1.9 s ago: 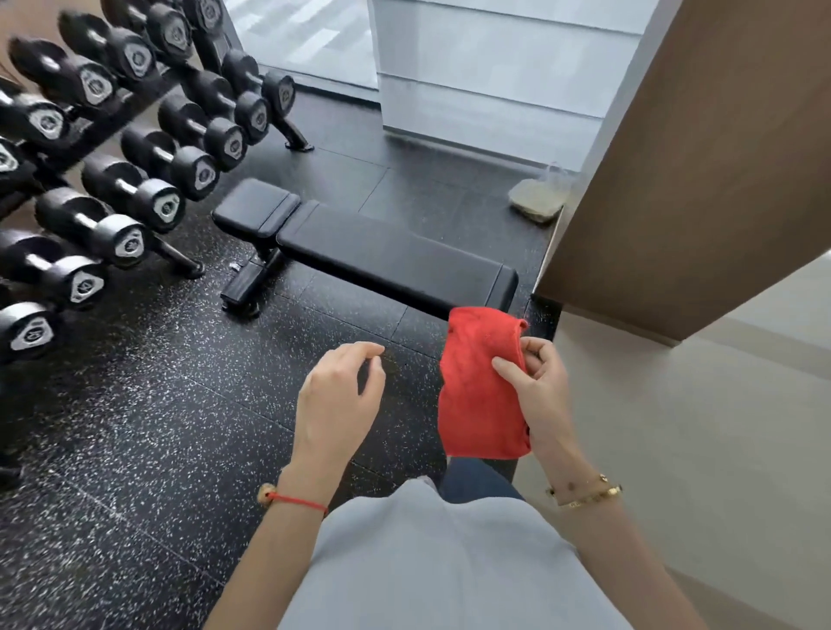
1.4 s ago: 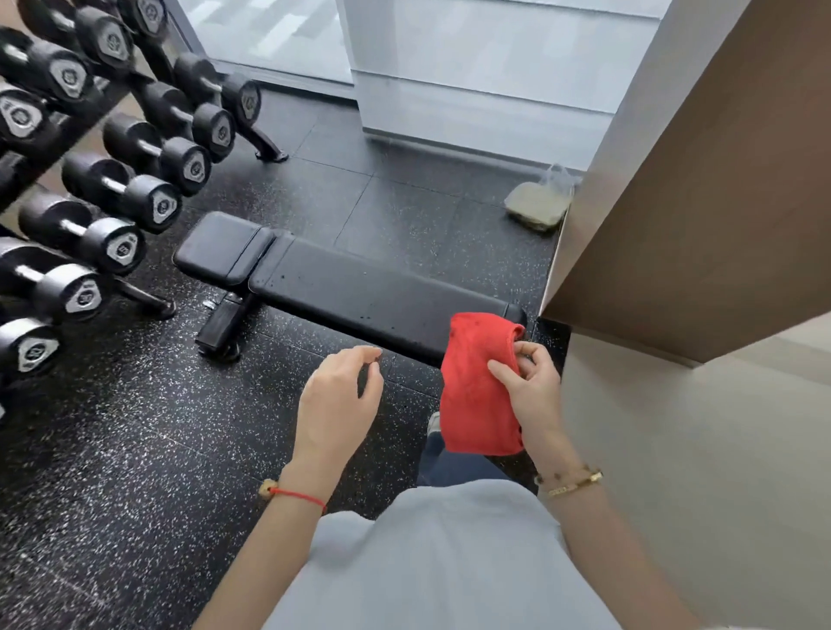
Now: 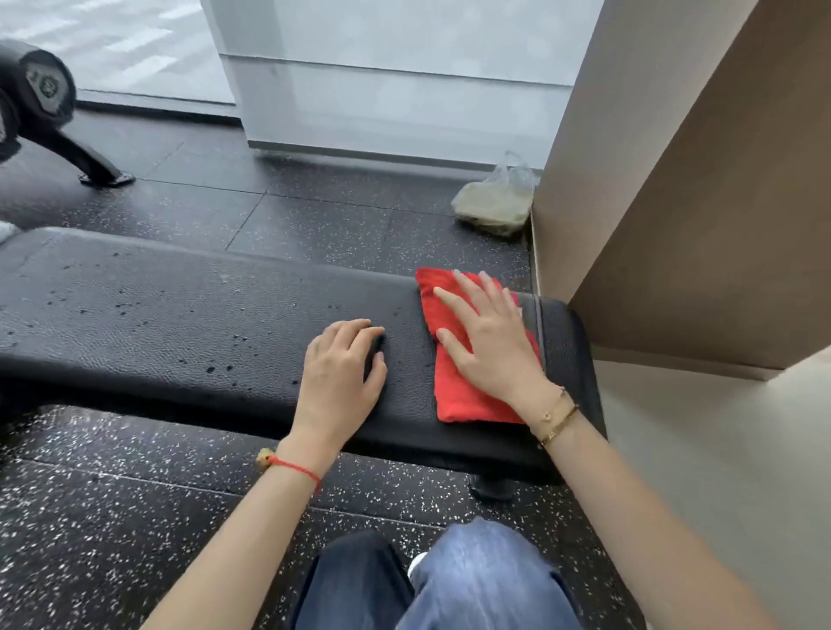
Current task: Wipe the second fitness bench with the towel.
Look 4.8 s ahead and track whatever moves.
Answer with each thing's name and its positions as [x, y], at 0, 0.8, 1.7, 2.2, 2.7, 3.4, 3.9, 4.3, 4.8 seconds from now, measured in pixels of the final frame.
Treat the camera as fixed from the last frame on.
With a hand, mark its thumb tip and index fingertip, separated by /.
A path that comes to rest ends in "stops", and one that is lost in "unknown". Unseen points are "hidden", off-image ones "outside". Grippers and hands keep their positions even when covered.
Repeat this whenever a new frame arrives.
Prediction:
red towel: [476, 346] [503, 400] [446, 331] [425, 322] [403, 345] [363, 319] [389, 323] [441, 361] [473, 398]
left hand: [375, 358]/[374, 336] [371, 360]/[374, 336] [359, 354]/[363, 333] [276, 352]/[281, 333] stops
right hand: [442, 332]/[439, 290] [464, 386]/[454, 340] [406, 316]/[401, 279] [383, 312]/[379, 273] [359, 333]/[360, 290] [317, 309]/[315, 270] [346, 313]/[348, 272] [405, 350]/[399, 307] [432, 387]/[425, 338]

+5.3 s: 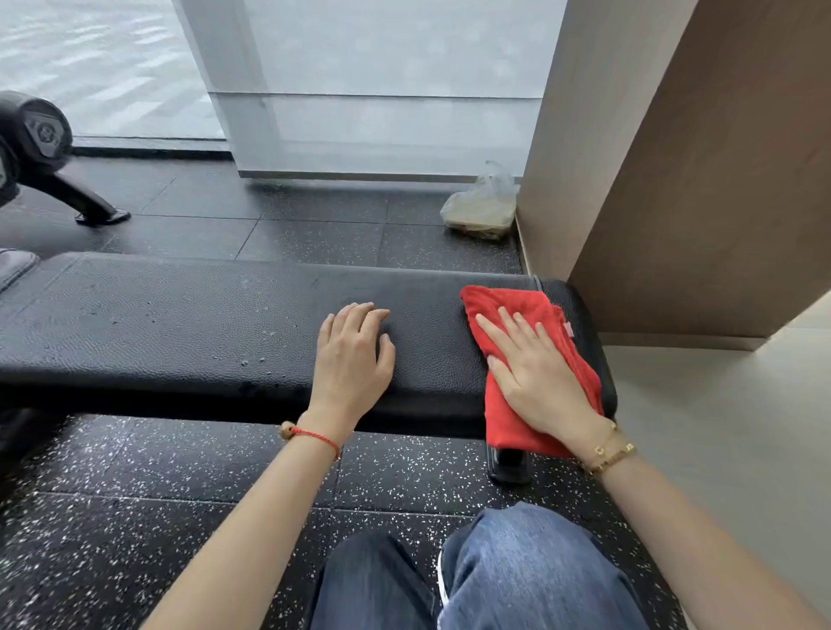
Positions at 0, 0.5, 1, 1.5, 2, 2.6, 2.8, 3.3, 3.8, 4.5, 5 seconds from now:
red towel: [531, 368] [511, 338] [456, 316] [299, 317] [284, 282] [279, 311] [271, 348] [276, 334] [317, 296] [327, 322] [369, 316]
left hand: [381, 337]/[380, 316] [395, 343]/[395, 322] [373, 342]/[378, 318] [191, 325]/[193, 302] [183, 327]/[187, 307] [181, 330]/[186, 310] [181, 332]/[185, 313] [181, 330]/[186, 309] [181, 330]/[184, 310] [182, 331]/[184, 309] [256, 316]/[262, 291]
right hand: [492, 355]/[482, 312] [473, 327]/[465, 290] [417, 305]/[412, 271] [254, 324]/[230, 292] [240, 287]/[223, 257] [232, 313]/[224, 275] [218, 357]/[203, 318] [229, 337]/[213, 299] [274, 295]/[269, 261] [286, 323]/[274, 287] [330, 313]/[323, 274]

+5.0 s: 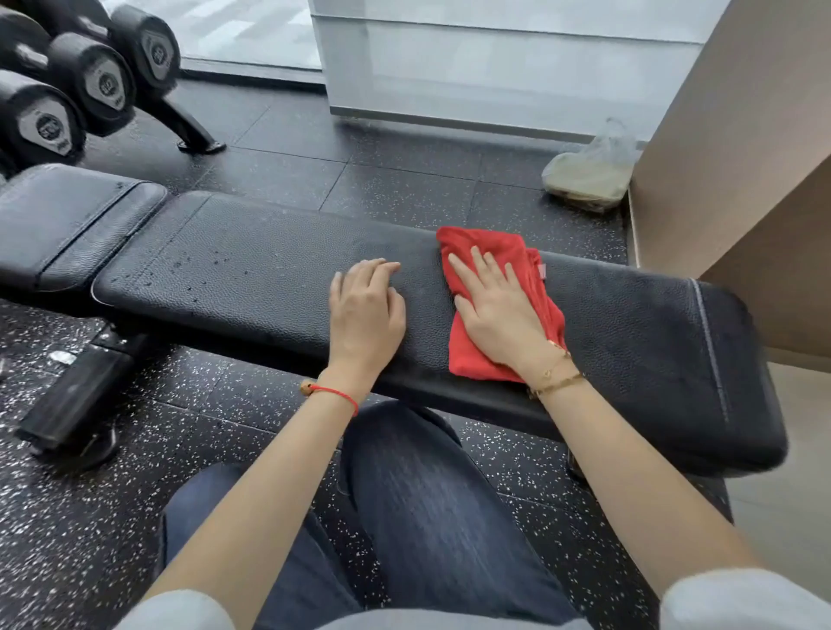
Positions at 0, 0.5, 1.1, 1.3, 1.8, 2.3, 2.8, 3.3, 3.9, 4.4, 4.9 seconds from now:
red towel: [500, 305] [599, 299] [710, 334] [716, 383] [550, 338] [420, 292] [420, 267] [396, 273] [370, 255] [348, 259] [323, 262]
left hand: [388, 291]/[394, 264] [442, 298]/[444, 274] [441, 303]/[444, 277] [441, 302]/[443, 276] [439, 301]/[442, 276] [316, 303]/[320, 279] [312, 292]/[319, 268] [317, 299]/[321, 267] [313, 296]/[318, 266] [242, 294]/[232, 267] [230, 298]/[219, 279]
right hand: [459, 296]/[455, 252] [562, 282]/[566, 242] [673, 314]/[676, 274] [670, 360]/[669, 313] [507, 327]/[495, 283] [379, 289]/[367, 251] [379, 260]/[377, 224] [357, 264]/[360, 225] [332, 250]/[325, 215] [309, 261]/[291, 227] [286, 272]/[258, 238]

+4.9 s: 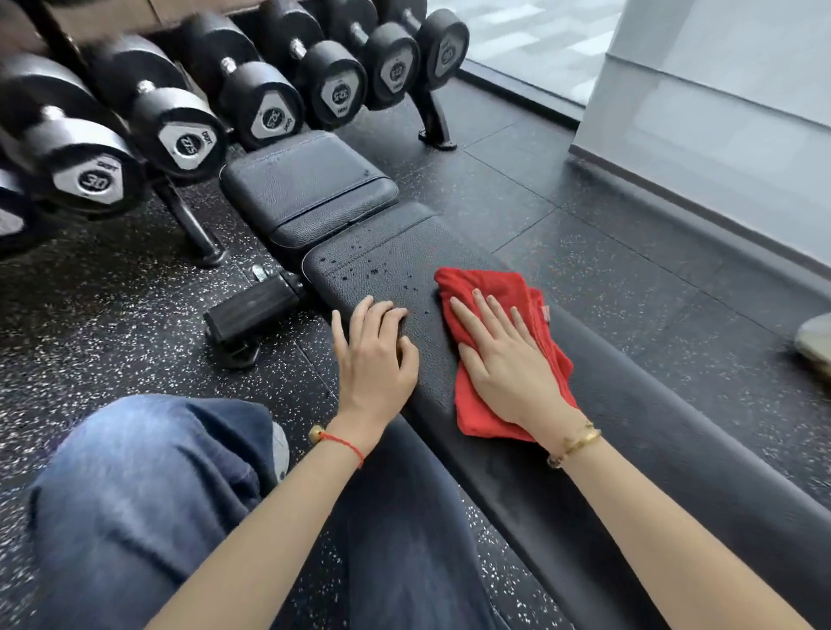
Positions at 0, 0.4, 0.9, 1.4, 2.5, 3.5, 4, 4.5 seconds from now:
red towel: [505, 352] [480, 300] [480, 288] [465, 283] [407, 298] [427, 326] [458, 301] [444, 250]
left hand: [402, 339]/[401, 313] [390, 319]/[393, 293] [379, 307]/[385, 286] [357, 306]/[361, 276] [288, 278]/[296, 247] [342, 270]/[347, 248] [366, 265]/[374, 245] [369, 267]/[374, 246]
right hand: [463, 341]/[456, 295] [440, 291]/[437, 250] [442, 275]/[442, 237] [426, 272]/[426, 234] [375, 294]/[361, 260] [389, 321]/[379, 281] [421, 295]/[415, 255] [412, 241]/[409, 208]

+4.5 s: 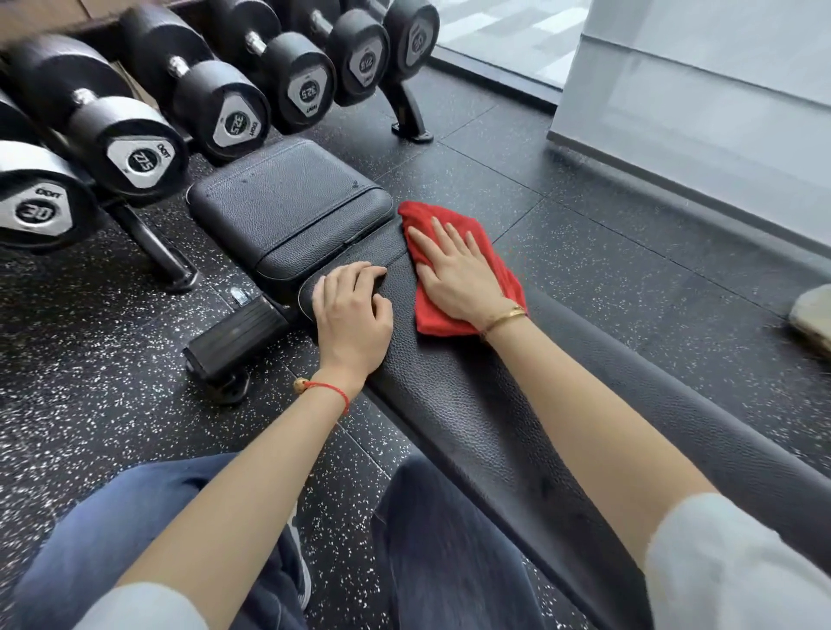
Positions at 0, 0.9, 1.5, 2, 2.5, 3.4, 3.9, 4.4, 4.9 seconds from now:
red towel: [456, 270] [515, 409] [538, 410] [570, 354] [485, 325] [356, 209] [326, 206] [289, 196] [242, 214]
left hand: [377, 298]/[380, 272] [378, 300]/[380, 273] [381, 297]/[389, 275] [389, 301]/[392, 276] [366, 278]/[373, 261] [259, 205]/[274, 191] [256, 202]/[274, 190] [200, 193]/[209, 177] [161, 188]/[171, 170]
right hand: [421, 263]/[413, 226] [466, 403]/[452, 349] [486, 396]/[481, 342] [526, 335]/[524, 289] [442, 307]/[443, 264] [329, 190]/[338, 159] [300, 195]/[302, 160] [261, 189]/[255, 157] [214, 217]/[193, 184]

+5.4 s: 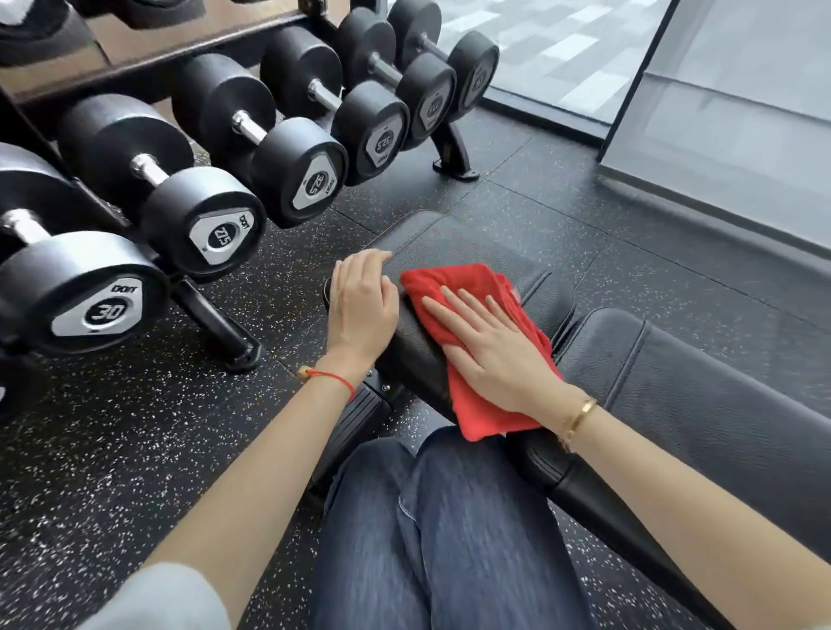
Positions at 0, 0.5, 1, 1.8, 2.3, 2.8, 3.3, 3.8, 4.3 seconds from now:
red towel: [480, 346] [496, 311] [498, 280] [449, 274] [429, 273] [491, 331] [508, 332] [498, 291] [556, 338]
left hand: [381, 280]/[386, 256] [403, 286]/[407, 266] [404, 288]/[408, 266] [373, 290]/[374, 256] [320, 291]/[329, 261] [361, 293]/[367, 268] [423, 278]/[422, 259] [420, 285]/[422, 262] [423, 288]/[421, 262]
right hand: [445, 343]/[428, 299] [461, 307]/[449, 264] [463, 272]/[456, 234] [417, 272]/[401, 235] [392, 265]/[384, 229] [457, 322]/[447, 278] [472, 321]/[461, 278] [463, 285]/[455, 246] [518, 320]/[518, 278]

